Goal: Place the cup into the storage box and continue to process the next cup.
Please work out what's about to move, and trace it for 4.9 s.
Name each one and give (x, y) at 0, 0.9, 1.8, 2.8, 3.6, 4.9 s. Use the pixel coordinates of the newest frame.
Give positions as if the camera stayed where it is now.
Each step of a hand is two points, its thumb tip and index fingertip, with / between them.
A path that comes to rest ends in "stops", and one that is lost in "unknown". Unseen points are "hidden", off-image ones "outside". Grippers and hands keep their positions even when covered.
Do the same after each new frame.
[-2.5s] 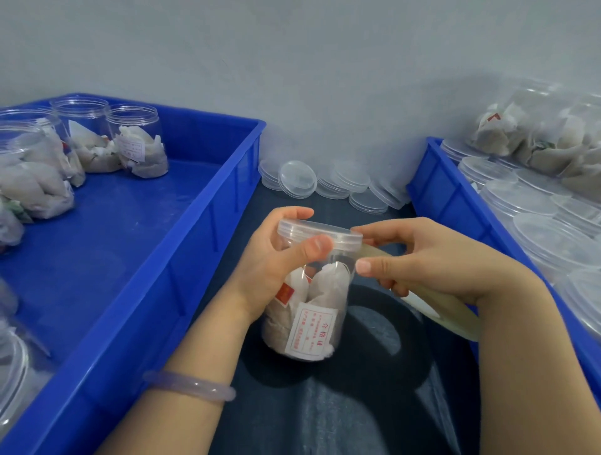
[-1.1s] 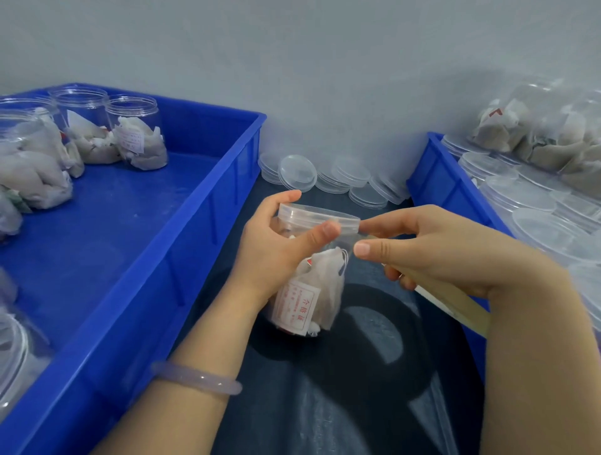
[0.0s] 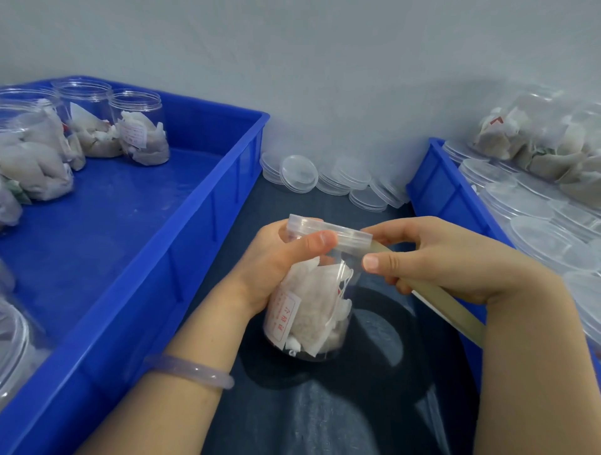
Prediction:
clear lidded jar of sachets with red tag: (317, 289) (315, 275) (307, 266) (308, 279) (300, 263) (307, 264)
roll of clear yellowish tape: (427, 295) (409, 287) (413, 284) (401, 285) (405, 280) (383, 276)
left hand: (346, 254)/(339, 233) (353, 241)/(312, 190) (334, 238)/(302, 185) (331, 244)/(313, 205) (331, 251)/(298, 185) (347, 274)/(346, 205)
right hand: (360, 273)/(341, 244) (337, 241)/(328, 231) (349, 246)/(325, 217) (344, 257)/(333, 232) (330, 272)/(322, 230) (335, 275)/(355, 202)

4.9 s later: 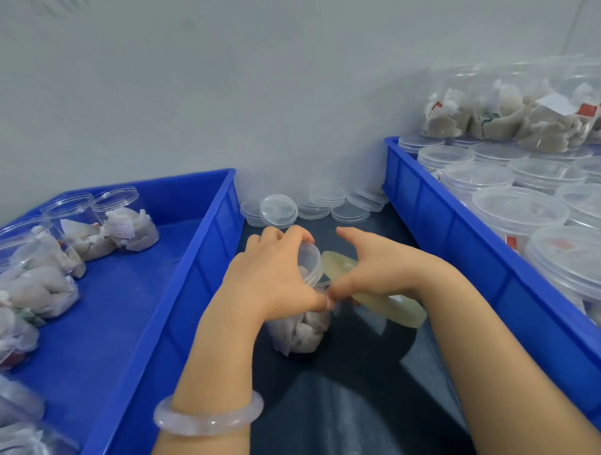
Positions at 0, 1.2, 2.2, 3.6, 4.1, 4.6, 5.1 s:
clear lidded jar of sachets with red tag: (299, 302) (301, 296) (294, 279) (291, 274) stops
roll of clear yellowish tape: (373, 289) hidden (370, 285) (347, 293) stops
left hand: (337, 299)/(317, 234) (325, 256)/(316, 246) (303, 183)/(305, 214) (254, 240)/(266, 230) stops
right hand: (325, 305)/(328, 226) (332, 254)/(306, 257) (332, 296)/(324, 271) (317, 262)/(319, 262) (328, 257)/(321, 253) (332, 253)/(316, 254) (333, 254)/(324, 253)

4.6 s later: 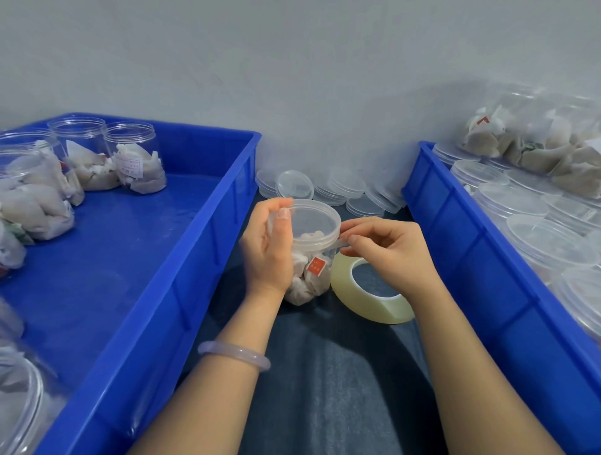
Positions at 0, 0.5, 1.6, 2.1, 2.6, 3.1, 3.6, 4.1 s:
clear lidded jar of sachets with red tag: (306, 253) (306, 254) (312, 255) (312, 261) (313, 266) (313, 269) (312, 267) (552, 328)
left hand: (281, 209)/(291, 203) (280, 208)/(292, 202) (297, 208)/(306, 206) unknown
right hand: (352, 242)/(337, 239) (352, 243)/(345, 240) (345, 181)/(328, 182) unknown

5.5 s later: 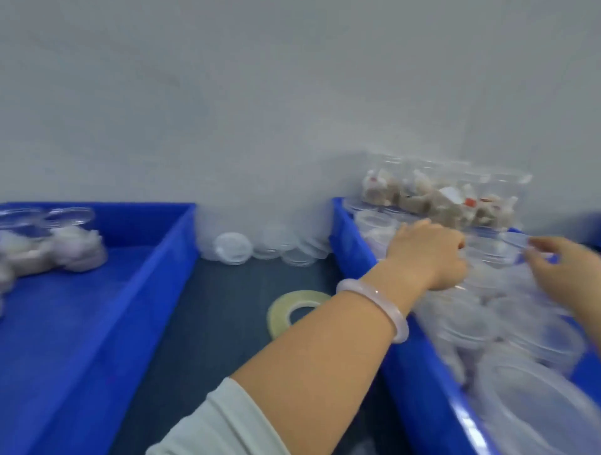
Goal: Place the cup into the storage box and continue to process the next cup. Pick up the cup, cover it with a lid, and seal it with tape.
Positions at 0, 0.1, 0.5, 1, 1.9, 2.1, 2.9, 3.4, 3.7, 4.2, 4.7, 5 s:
clear jar of sachets: outside outside outside outside (219, 296) (214, 295) (213, 292) (214, 299) (222, 322) (223, 327) stops
clear round plastic lid: hidden hidden hidden hidden hidden hidden (290, 255) (243, 265) (228, 287) (218, 290) (217, 297) (217, 296)
left hand: (461, 258)/(462, 242) (383, 241)/(385, 226) (89, 258)/(86, 245) outside (238, 255)/(194, 244) (221, 261)/(197, 250) (213, 262)/(206, 254) (187, 265)/(196, 247) (183, 288)/(205, 263) (179, 278)/(228, 280) (183, 289)/(223, 301) (180, 290)/(221, 295)
right hand: (518, 257)/(521, 253) (483, 232)/(482, 226) (119, 240)/(116, 220) (53, 294)/(61, 268) (239, 323)/(236, 294) (284, 269)/(288, 254) (279, 255)/(301, 263) (242, 239)/(241, 252) (206, 249)/(224, 272) (174, 309)/(188, 267) (186, 311)/(183, 280) (185, 313)/(182, 284)

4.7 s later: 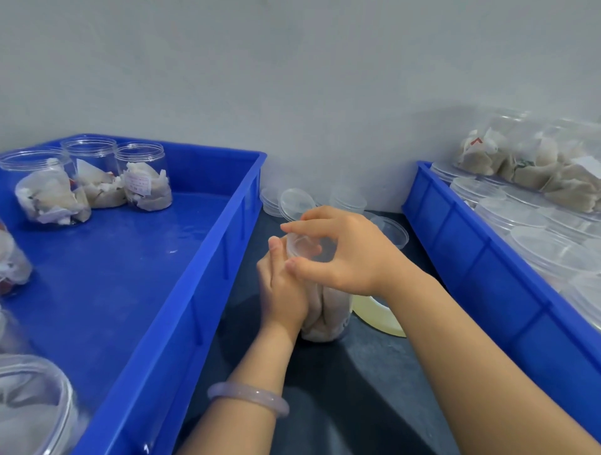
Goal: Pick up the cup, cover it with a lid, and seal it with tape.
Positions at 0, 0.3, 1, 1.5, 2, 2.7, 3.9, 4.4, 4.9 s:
roll of clear yellowish tape: (393, 302) (393, 302) (393, 302) (393, 302) (393, 302) (391, 293) (390, 293) (391, 297) (408, 303)
clear jar of sachets: (321, 289) (321, 289) (320, 290) (324, 288) (322, 286) (312, 258) (307, 254) (307, 254) (312, 295)
clear round plastic lid: (320, 250) (320, 250) (322, 250) (325, 251) (321, 250) (310, 229) (305, 227) (305, 227) (310, 246)
left hand: (273, 237)/(325, 256) (270, 237)/(323, 249) (286, 239)/(313, 241) (273, 226)/(325, 246) (269, 236)/(323, 244) (309, 262)/(280, 245) (357, 300)/(354, 311) (344, 264)/(309, 218) (311, 263)/(294, 230)
right hand: (284, 261)/(277, 227) (282, 263)/(275, 232) (292, 264)/(301, 218) (308, 288)/(308, 234) (299, 283)/(303, 213) (353, 312)/(370, 313) (360, 300)/(361, 261) (355, 305)/(354, 309) (363, 301)/(368, 316)

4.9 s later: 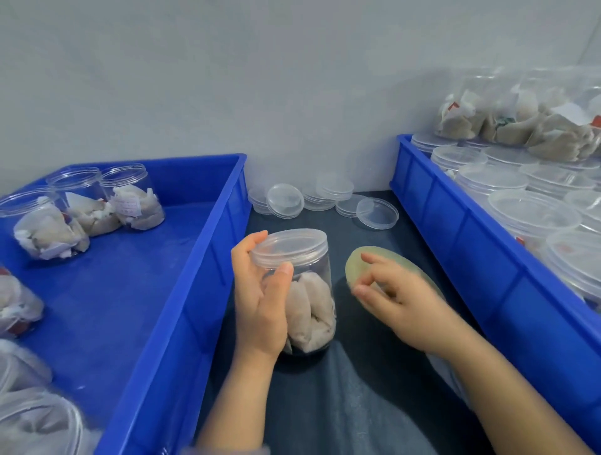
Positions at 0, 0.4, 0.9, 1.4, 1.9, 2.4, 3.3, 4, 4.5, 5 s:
roll of clear yellowish tape: (394, 284) (382, 223) (374, 243) (366, 242) (367, 259) (366, 262) (368, 265) (373, 273) (377, 268) (382, 281)
clear round plastic lid: (289, 247) (287, 245) (298, 245) (293, 245) (284, 244) (286, 244) (283, 250) (277, 251) (286, 254) (291, 252)
left hand: (289, 265)/(272, 233) (293, 261)/(269, 227) (308, 255)/(276, 223) (297, 257)/(271, 223) (285, 250)/(258, 227) (302, 251)/(303, 233) (322, 254)/(294, 247) (290, 255)/(277, 249) (292, 268)/(285, 258) (323, 270)/(267, 229)
right hand: (351, 289)/(357, 302) (311, 262)/(325, 275) (324, 254)/(338, 265) (311, 256)/(320, 259) (311, 265)/(319, 270) (321, 259)/(325, 271) (307, 252)/(318, 265) (320, 262)/(323, 251) (312, 267)/(308, 239) (317, 263)/(305, 251)

